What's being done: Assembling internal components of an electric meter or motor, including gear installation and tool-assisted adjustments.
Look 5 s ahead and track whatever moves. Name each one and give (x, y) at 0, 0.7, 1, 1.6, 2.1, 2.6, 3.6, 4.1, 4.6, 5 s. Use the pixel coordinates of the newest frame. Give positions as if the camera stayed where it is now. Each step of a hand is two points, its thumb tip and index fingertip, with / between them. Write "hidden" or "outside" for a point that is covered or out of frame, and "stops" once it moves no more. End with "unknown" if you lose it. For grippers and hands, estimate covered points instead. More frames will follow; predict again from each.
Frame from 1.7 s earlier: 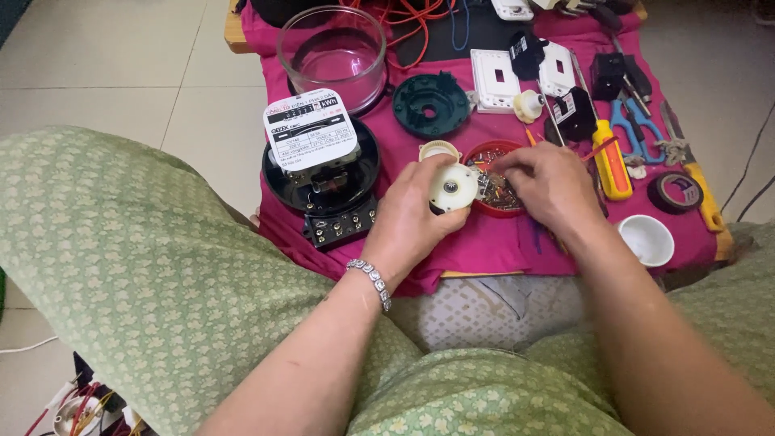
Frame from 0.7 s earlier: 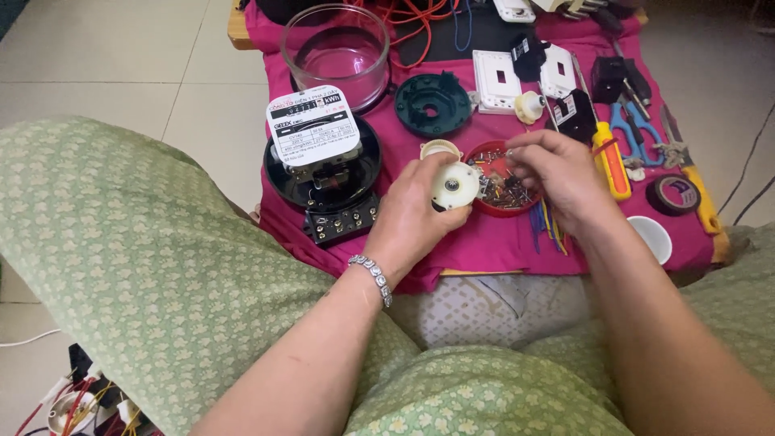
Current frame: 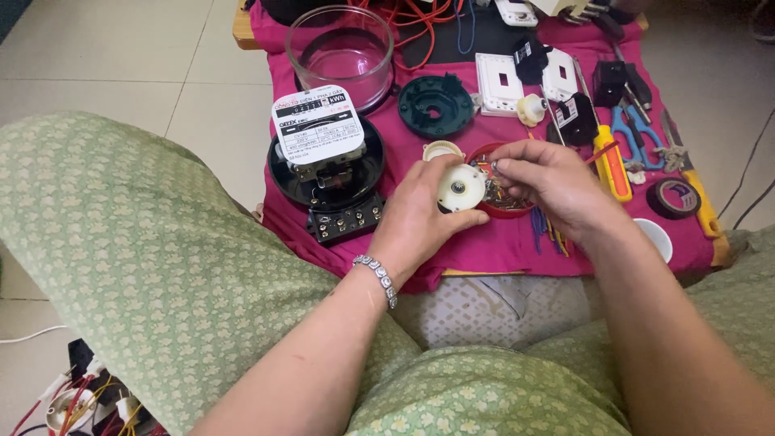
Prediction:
right hand: (500, 166)/(493, 155) (520, 173)/(516, 164) (522, 168)/(516, 162) (509, 163)/(504, 155) (497, 164)/(497, 159) (519, 152)/(520, 143) (486, 166)/(485, 157) (542, 167)/(537, 161) (526, 160)/(511, 159) (506, 161)/(506, 156)

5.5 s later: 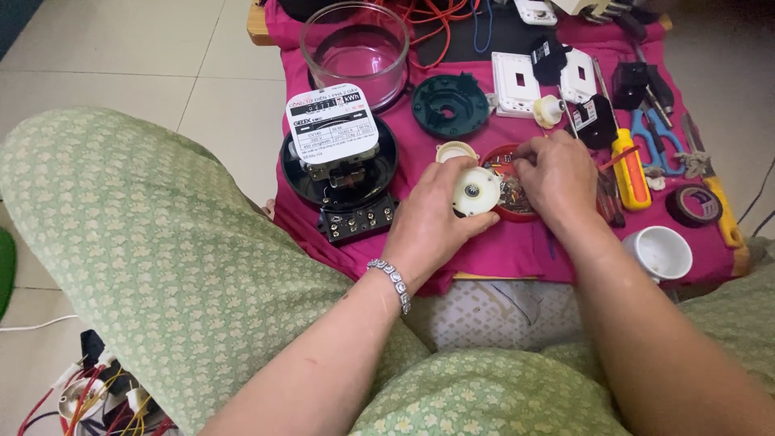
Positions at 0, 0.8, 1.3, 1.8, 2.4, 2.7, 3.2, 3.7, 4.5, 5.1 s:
small metal screw: hidden hidden (513, 154) (487, 173) hidden hidden hidden hidden hidden hidden
left hand: (492, 220)/(475, 163) (493, 219)/(476, 163) (494, 220)/(477, 163) (494, 220)/(478, 164) (495, 223)/(480, 165) (497, 225)/(480, 166) (495, 224)/(482, 165) (494, 227)/(486, 167) (469, 185)/(468, 171) (470, 183)/(475, 181)
right hand: (518, 165)/(519, 158) (514, 166)/(517, 160) (519, 157)/(514, 151) (498, 185)/(495, 174) (500, 223)/(490, 178) (507, 205)/(495, 177) (483, 201)/(477, 187) stops

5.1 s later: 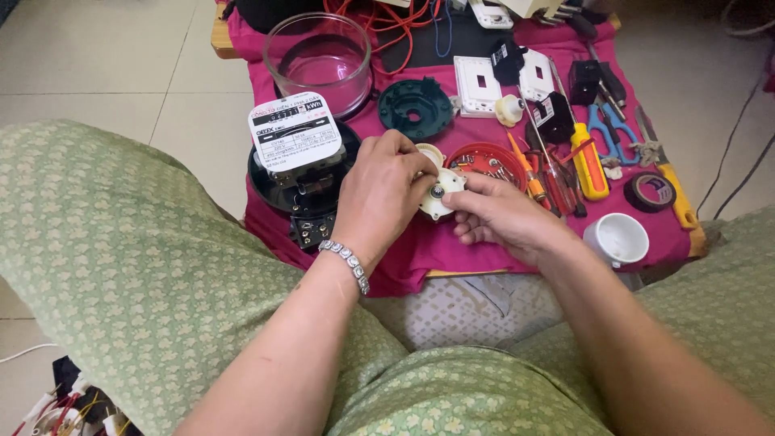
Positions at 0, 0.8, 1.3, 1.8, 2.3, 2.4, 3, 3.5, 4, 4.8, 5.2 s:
left hand: (429, 180)/(433, 178) (444, 179)/(446, 170) (444, 182)/(449, 170) (449, 179)/(453, 170) (445, 181)/(452, 174) (444, 183)/(453, 175) (442, 181)/(448, 173) (448, 181)/(452, 171) (449, 178)/(449, 169) (430, 159)/(433, 152) (407, 187)/(416, 182)
right hand: (445, 202)/(443, 181) (443, 203)/(440, 183) (443, 204)/(439, 188) (441, 204)/(438, 194) (441, 204)/(439, 197) (442, 204)/(439, 196) (440, 204)/(439, 197) (440, 201)/(440, 195) (441, 204)/(438, 194) (443, 204)/(439, 187) (443, 203)/(438, 186)

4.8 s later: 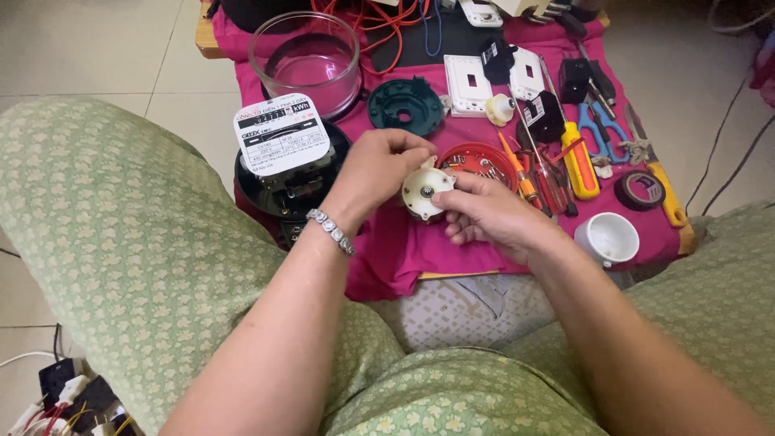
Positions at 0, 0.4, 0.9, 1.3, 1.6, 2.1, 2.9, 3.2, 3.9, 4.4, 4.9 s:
left hand: (424, 158)/(427, 151) (401, 186)/(410, 181) (406, 192)/(415, 187) (411, 188)/(412, 184) (419, 192)/(411, 193) (415, 203)/(412, 203) (410, 201)/(392, 188) (416, 205)/(397, 188) (424, 173)/(411, 178) (430, 179)/(419, 183) (429, 180)/(422, 181)

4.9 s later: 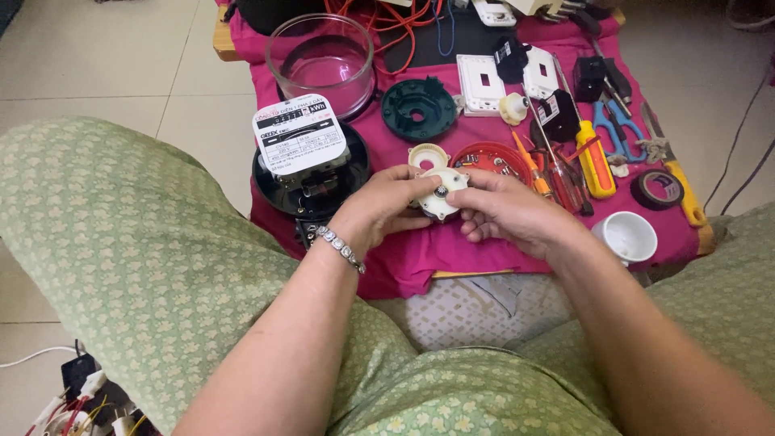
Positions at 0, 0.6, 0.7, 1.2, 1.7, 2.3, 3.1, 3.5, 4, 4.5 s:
right hand: (450, 202)/(448, 177) (456, 182)/(453, 176) (458, 181)/(453, 177) (461, 184)/(453, 179) (460, 185)/(452, 182) (463, 182)/(463, 168) (464, 185)/(459, 178) (461, 182)/(457, 169) (461, 184)/(459, 179) (459, 184)/(458, 180)

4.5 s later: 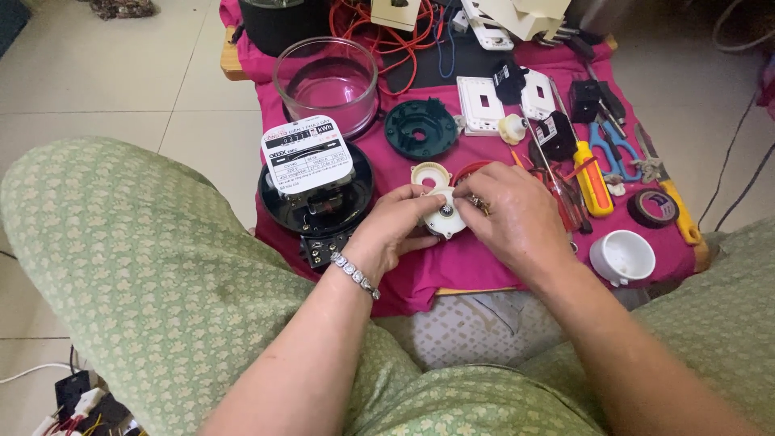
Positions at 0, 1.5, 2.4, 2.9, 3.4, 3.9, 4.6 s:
right hand: (461, 202)/(459, 199) (456, 209)/(462, 196) (457, 201)/(459, 178) (443, 193)/(451, 185) (447, 193)/(452, 189) (447, 190)/(444, 183) (445, 188)/(445, 181)

